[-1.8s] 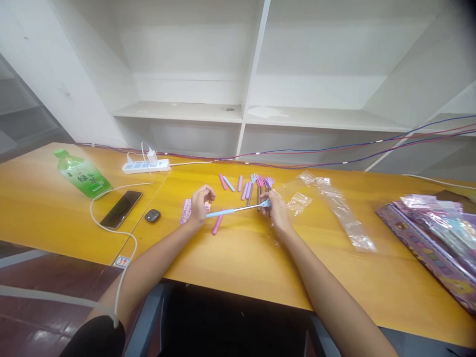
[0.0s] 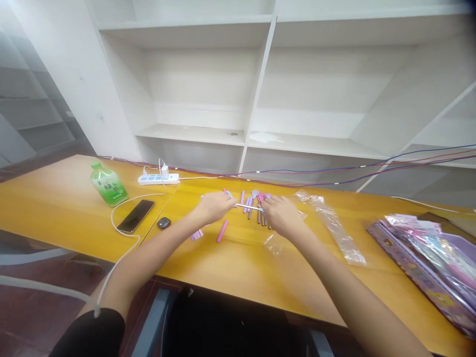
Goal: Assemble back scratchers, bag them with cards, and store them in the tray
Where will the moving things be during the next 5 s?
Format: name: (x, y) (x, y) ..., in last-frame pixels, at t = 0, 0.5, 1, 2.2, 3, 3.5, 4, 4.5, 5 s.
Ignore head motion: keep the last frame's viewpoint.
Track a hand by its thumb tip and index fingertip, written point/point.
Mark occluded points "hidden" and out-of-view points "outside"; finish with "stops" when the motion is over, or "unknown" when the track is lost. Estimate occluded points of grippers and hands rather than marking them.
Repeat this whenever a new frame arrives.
blue telescopic back scratcher: (242, 205) (270, 219) (268, 225) (241, 217) (263, 208) (262, 205) (248, 200) (244, 211) (240, 205)
left hand: (235, 206)/(230, 207) (196, 207)/(189, 209) (197, 216)/(190, 216) (233, 218)/(233, 220) (186, 192)/(184, 197) (191, 184)/(187, 191) (224, 199)/(224, 202) (234, 212)/(235, 215) (223, 203)/(223, 206)

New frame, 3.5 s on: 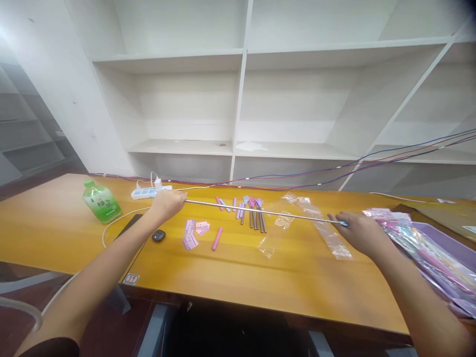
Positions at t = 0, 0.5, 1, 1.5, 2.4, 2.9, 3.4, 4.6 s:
blue telescopic back scratcher: (251, 210) (238, 206) (236, 218) (232, 212) (245, 226) (238, 213) (236, 222) (255, 216)
left hand: (184, 195)/(180, 203) (216, 207)/(216, 210) (227, 219)/(228, 222) (215, 211)/(216, 215) (182, 216)/(183, 219) (202, 215)/(204, 218) (231, 226)/(232, 228) (243, 231)/(243, 231)
right hand: (327, 217)/(337, 228) (276, 208)/(273, 211) (245, 218)/(246, 221) (256, 216)/(259, 220) (317, 233)/(319, 239) (283, 217)/(282, 222) (240, 223)/(241, 225) (254, 209)/(250, 219)

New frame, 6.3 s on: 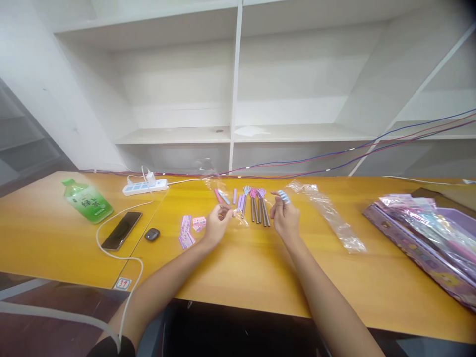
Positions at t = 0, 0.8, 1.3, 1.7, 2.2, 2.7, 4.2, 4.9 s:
blue telescopic back scratcher: (283, 197) (247, 213) (253, 219) (253, 220) (255, 222) (261, 208) (257, 217) (242, 216)
clear plastic bag: (221, 193) (216, 195) (229, 212) (229, 213) (234, 216) (221, 206) (228, 210) (223, 208)
left hand: (232, 211)/(230, 211) (232, 209)/(226, 205) (237, 213)/(236, 209) (239, 214)/(238, 210) (244, 232)/(242, 212) (233, 211)/(227, 202) (239, 219)/(233, 204) (239, 218)/(238, 215)
right hand: (278, 196)/(270, 196) (239, 216)/(239, 219) (242, 215)/(242, 217) (240, 216)/(244, 219) (241, 219)/(248, 223) (258, 207)/(257, 217) (253, 216)/(249, 218) (245, 228)/(244, 197)

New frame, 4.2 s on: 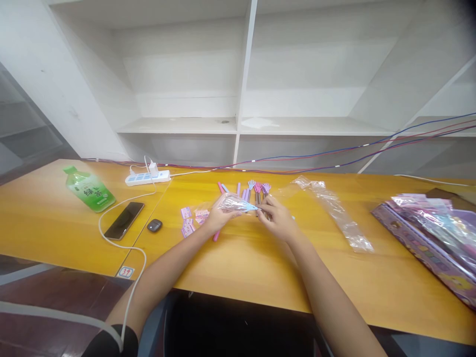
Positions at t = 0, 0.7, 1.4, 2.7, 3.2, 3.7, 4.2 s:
blue telescopic back scratcher: (262, 211) (246, 210) (241, 204) (222, 208) (221, 206) (222, 205) (220, 200)
clear plastic bag: (232, 203) (226, 201) (219, 198) (219, 207) (219, 206) (220, 205) (220, 200)
left hand: (244, 213)/(237, 198) (244, 212)/(242, 209) (234, 203)/(231, 204) (251, 227)/(248, 226) (250, 221)/(246, 220) (246, 217)/(245, 218) (235, 204)/(235, 205)
right hand: (258, 210)/(254, 212) (249, 223)/(250, 191) (251, 209)/(252, 209) (242, 218)/(241, 219) (246, 215)/(242, 214) (247, 215)/(240, 212) (250, 215)/(244, 214)

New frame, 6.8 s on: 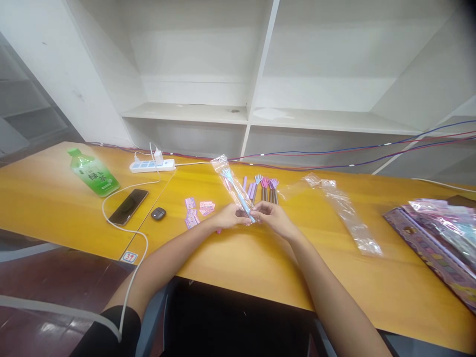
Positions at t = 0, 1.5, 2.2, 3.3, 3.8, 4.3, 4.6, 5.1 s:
blue telescopic back scratcher: (238, 194) (254, 200) (248, 229) (238, 257) (238, 257) (236, 253) stops
clear plastic bag: (235, 189) (252, 195) (247, 224) (239, 251) (238, 250) (235, 247) (236, 242) (238, 246)
small pink card: (207, 205) (207, 205) (207, 205) (207, 205) (209, 201) (248, 192) (273, 186) (265, 194)
left hand: (253, 224)/(253, 219) (257, 227)/(254, 228) (239, 198)/(244, 190) (244, 216)/(251, 187) (244, 213)/(249, 185) (242, 211)/(247, 185) (243, 209)/(247, 185) (243, 207)/(250, 191)
right hand: (250, 212)/(254, 214) (258, 208)/(257, 205) (245, 220)/(245, 219) (219, 203)/(231, 180) (225, 201)/(230, 180) (234, 188)/(235, 187) (271, 186)/(274, 190) (264, 198)/(267, 199)

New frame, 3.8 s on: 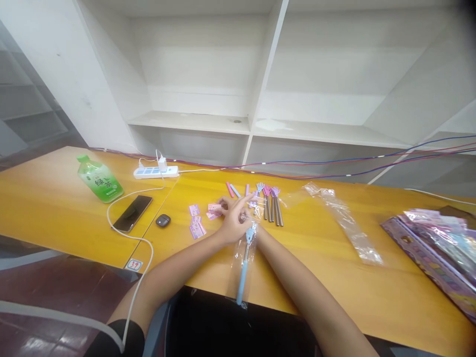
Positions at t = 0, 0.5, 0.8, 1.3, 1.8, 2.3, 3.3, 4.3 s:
small pink card: (214, 208) (253, 200) (277, 194) (269, 202) (259, 207) (257, 210) (254, 212) (255, 217)
left hand: (250, 221)/(254, 193) (248, 219)/(252, 194) (248, 217)/(252, 193) (248, 215)/(255, 199) (242, 208)/(256, 201) (242, 208)/(257, 200) (241, 208)/(256, 199) (249, 211)/(260, 201)
right hand: (230, 209)/(235, 188) (239, 196)/(239, 194) (276, 195)/(278, 198) (269, 206)/(271, 207) (264, 209)/(265, 209) (264, 211)/(258, 205) (264, 214)/(255, 207) (265, 209)/(262, 211)

